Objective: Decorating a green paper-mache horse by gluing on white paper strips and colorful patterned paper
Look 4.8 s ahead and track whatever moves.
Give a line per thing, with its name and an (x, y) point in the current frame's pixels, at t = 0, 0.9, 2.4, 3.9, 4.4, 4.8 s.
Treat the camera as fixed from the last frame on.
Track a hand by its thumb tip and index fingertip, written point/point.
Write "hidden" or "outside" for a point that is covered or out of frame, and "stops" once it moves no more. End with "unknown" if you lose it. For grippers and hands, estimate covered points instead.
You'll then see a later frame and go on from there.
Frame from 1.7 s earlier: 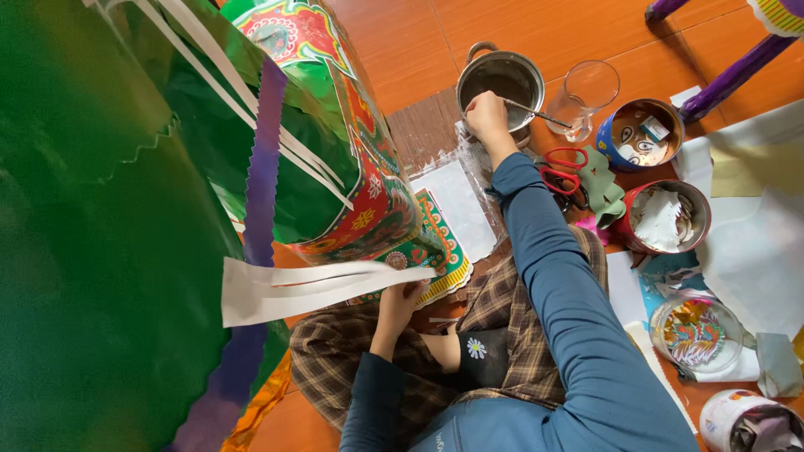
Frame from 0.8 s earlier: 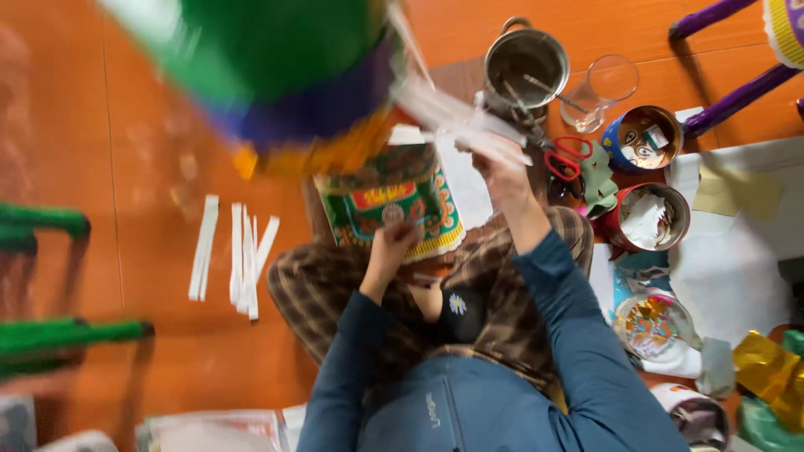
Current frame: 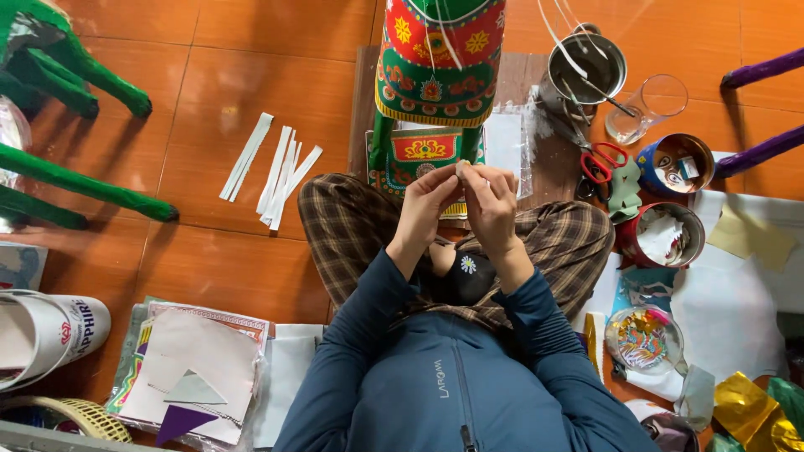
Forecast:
small gold paper rosette: (465, 166) (466, 170) outside outside hidden hidden
left hand: (456, 179)/(457, 165) (445, 183)/(444, 170) outside outside outside (406, 77)/(384, 33)
right hand: (461, 176)/(457, 166) (465, 176)/(458, 176) outside outside outside (460, 62)/(463, 44)

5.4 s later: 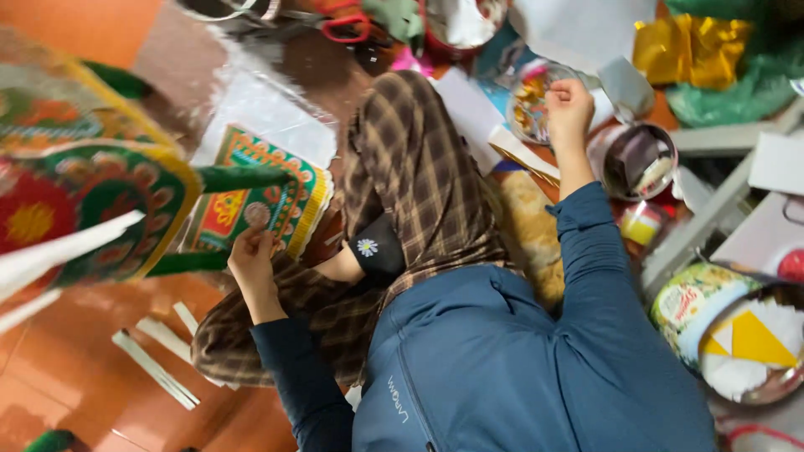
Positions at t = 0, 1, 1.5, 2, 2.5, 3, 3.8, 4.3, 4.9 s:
white feathered paper cutout: (462, 18) (481, 17) (482, 13) (325, 182) (226, 284) outside hidden hidden hidden
left hand: (267, 232)/(262, 226) (297, 237)/(291, 230) (309, 238)/(302, 230) (334, 198)/(309, 172) (250, 281)/(249, 270) (1, 445)/outside unknown
right hand: (551, 93)/(552, 86) (503, 27)/(500, 6) (493, 31)/(500, 3) (350, 179)/(319, 164) (249, 259)/(223, 250) unknown

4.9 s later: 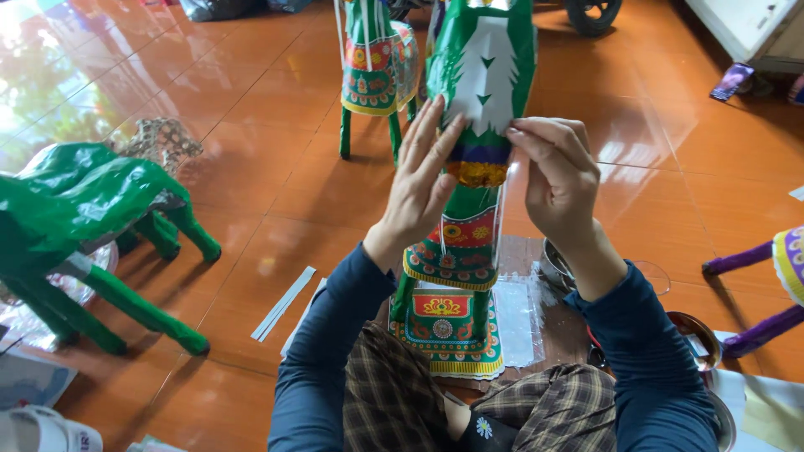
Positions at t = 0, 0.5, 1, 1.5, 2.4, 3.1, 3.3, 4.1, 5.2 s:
left hand: (455, 176)/(466, 118) (447, 182)/(453, 120) (424, 171)/(443, 124) (461, 190)/(470, 130) (442, 162)/(448, 114) (438, 186)/(445, 130) (407, 195)/(392, 145) (534, 433)/(553, 414) (525, 431)/(551, 411)
right hand: (524, 138)/(506, 133) (532, 142)/(508, 125) (542, 127)/(517, 116) (510, 47)/(495, 21) (501, 113)/(549, 44) (555, 163)/(570, 133) (563, 240)/(569, 223) (672, 433)/(666, 426) (711, 366)/(724, 354)

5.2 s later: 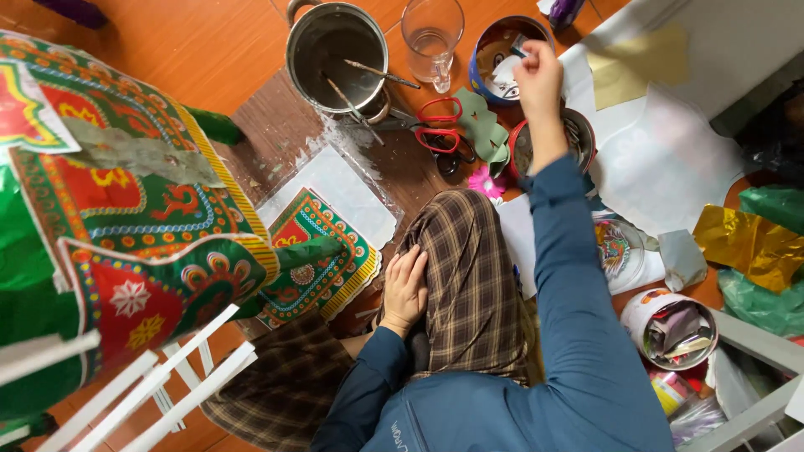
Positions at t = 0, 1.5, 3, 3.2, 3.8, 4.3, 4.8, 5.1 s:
paper eye cutout: (519, 48) (189, 407) hidden hidden hidden hidden hidden hidden
left hand: (422, 281)/(426, 252) outside outside outside outside outside outside unknown
right hand: (517, 67)/(521, 45) (253, 303)/(236, 305) outside unknown

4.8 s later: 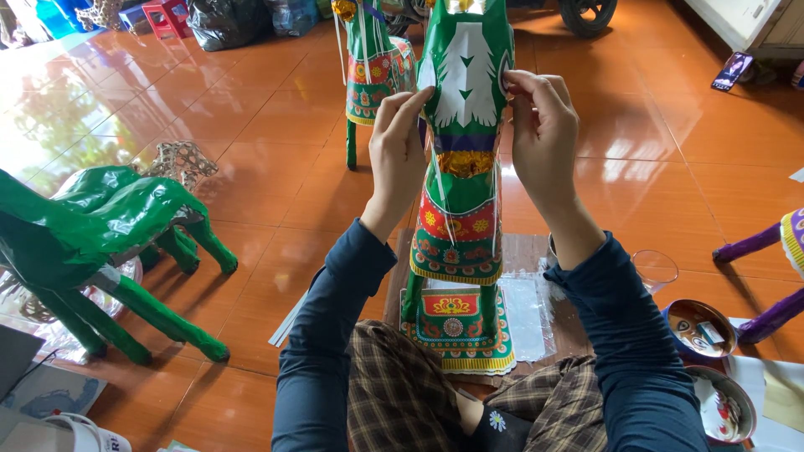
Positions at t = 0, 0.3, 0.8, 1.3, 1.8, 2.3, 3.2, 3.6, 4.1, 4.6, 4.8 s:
decorated green paper horse: (460, 192) (460, 192) (460, 192) (460, 192) (460, 192) (460, 192) (465, 260) (475, 262) (493, 210) (475, 188) (496, 172)
paper eye cutout: (427, 80) (425, 83) (422, 93) (411, 94) (411, 94) (411, 94) (411, 94) (411, 94) (411, 94) hidden hidden
paper eye cutout: (506, 73) (503, 75) (501, 80) (492, 90) (492, 90) (492, 90) hidden hidden hidden hidden hidden
left hand: (416, 121)/(430, 90) (411, 108)/(429, 77) (414, 97)/(431, 70) (346, 89)/(341, 35) (382, 135)/(400, 97) (363, 189)/(372, 165) (431, 339)/(419, 317) (422, 328)/(412, 311) (415, 322)/(410, 302) (411, 317)/(407, 305) (452, 330)/(448, 330)
right hand: (512, 95)/(504, 72) (511, 97)/(503, 74) (513, 102)/(502, 79) (537, 147)/(538, 128) (521, 139)/(512, 111) (530, 195)/(527, 176) (484, 352)/(487, 317) (484, 338)/(506, 322) (501, 341)/(501, 330) (493, 313)/(512, 305) (493, 282)/(507, 279)

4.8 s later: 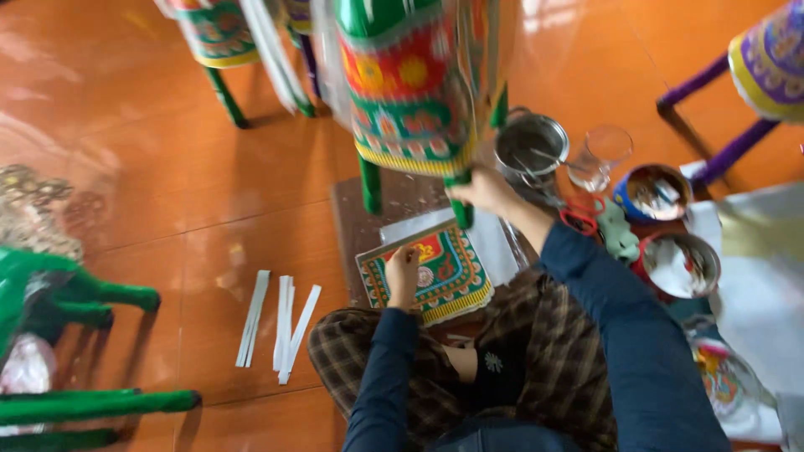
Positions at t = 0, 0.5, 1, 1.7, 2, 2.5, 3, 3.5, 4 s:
decorated green paper horse: (415, 69) (473, 32) (521, 30) stops
plain green paper horse: (25, 326) (25, 326) (25, 326) (25, 326) (25, 326) (25, 326) (25, 326) outside outside
left hand: (419, 251)/(415, 252) (423, 258)/(422, 266) (423, 259)/(420, 265) (433, 266)/(432, 278) (433, 271)/(432, 278) (349, 338)/(339, 332) (148, 420)/(137, 427) (33, 397)/(29, 427) (32, 358)/(50, 353)
right hand: (445, 194)/(458, 185) (453, 71)/(459, 62) (468, 45)/(476, 39) (461, 210)/(450, 214) (462, 351)/(464, 350) (471, 363)/(475, 351) (486, 358)/(486, 354) (491, 356)/(492, 353) (480, 348)/(483, 345)

